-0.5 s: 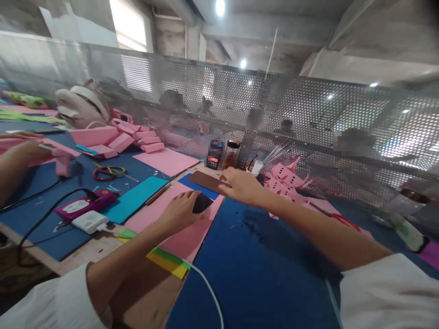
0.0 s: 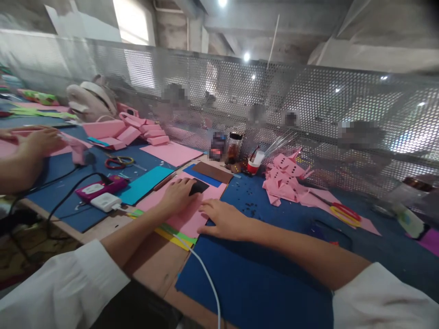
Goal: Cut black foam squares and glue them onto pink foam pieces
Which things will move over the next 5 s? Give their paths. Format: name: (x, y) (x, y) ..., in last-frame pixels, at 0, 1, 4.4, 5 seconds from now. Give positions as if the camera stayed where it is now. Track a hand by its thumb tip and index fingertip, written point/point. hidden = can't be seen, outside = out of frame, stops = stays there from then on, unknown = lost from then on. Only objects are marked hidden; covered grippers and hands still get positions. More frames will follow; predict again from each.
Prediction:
pink sheet: (180, 218) (183, 215) (290, 241) (282, 249)
left hand: (198, 193)/(196, 183) (187, 179)/(190, 181) (260, 200)/(262, 193) (270, 224)/(271, 199)
right hand: (198, 233)/(200, 214) (194, 204)/(198, 204) (371, 277)/(349, 269) (344, 236)/(334, 224)

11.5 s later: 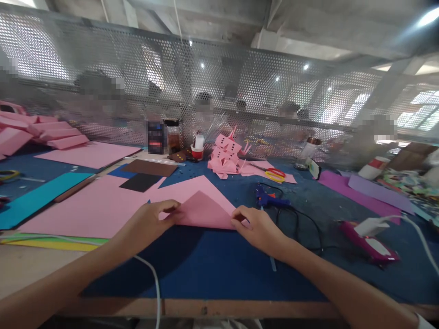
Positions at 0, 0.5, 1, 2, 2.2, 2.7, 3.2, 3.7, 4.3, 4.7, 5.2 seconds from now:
pink sheet: (195, 201) (198, 191) (198, 193) (195, 192) stops
left hand: (185, 216)/(183, 213) (197, 209)/(208, 199) (206, 224)/(217, 210) (208, 230)/(219, 208) (208, 231)/(219, 207) (209, 233)/(219, 209) stops
right hand: (234, 222)/(234, 221) (240, 215)/(243, 220) (241, 216)/(242, 215) (240, 222)/(239, 217) (240, 222)/(239, 219) (243, 223)/(240, 218) (250, 219)/(247, 217) (249, 225)/(248, 223) (249, 225)/(251, 225) (253, 224)/(255, 225) (256, 223)/(258, 225)

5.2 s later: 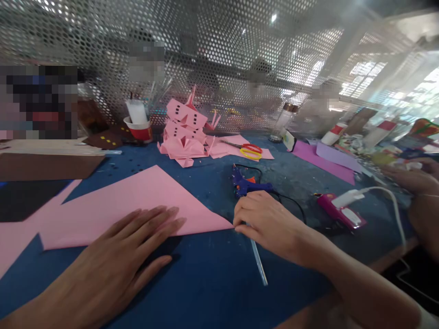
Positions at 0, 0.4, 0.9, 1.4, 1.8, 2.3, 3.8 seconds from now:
left hand: (169, 261)/(183, 222) (169, 260)/(183, 223) (170, 258)/(185, 222) (170, 258)/(185, 223) (169, 259)/(185, 224) (170, 261)/(188, 228) (167, 261)/(183, 237)
right hand: (237, 229)/(239, 230) (239, 230)/(240, 231) (233, 234)/(224, 229) (231, 237)/(223, 235) (230, 238)/(223, 237) (220, 245)/(213, 234) (198, 275)/(190, 242)

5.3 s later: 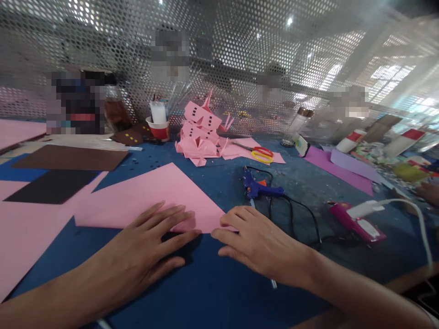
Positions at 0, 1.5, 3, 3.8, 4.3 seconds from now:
left hand: (182, 257)/(201, 234) (182, 256)/(201, 234) (195, 255)/(212, 230) (184, 251)/(204, 232) (174, 247)/(196, 232)
right hand: (222, 254)/(215, 238) (237, 228)/(239, 230) (228, 228)/(233, 227) stops

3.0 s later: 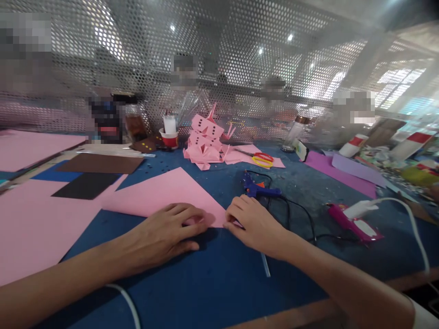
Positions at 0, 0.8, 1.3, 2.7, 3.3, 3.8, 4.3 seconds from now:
left hand: (198, 245)/(213, 224) (189, 240)/(206, 224) (180, 237)/(199, 225) (180, 230)/(196, 224) (181, 230)/(198, 224) stops

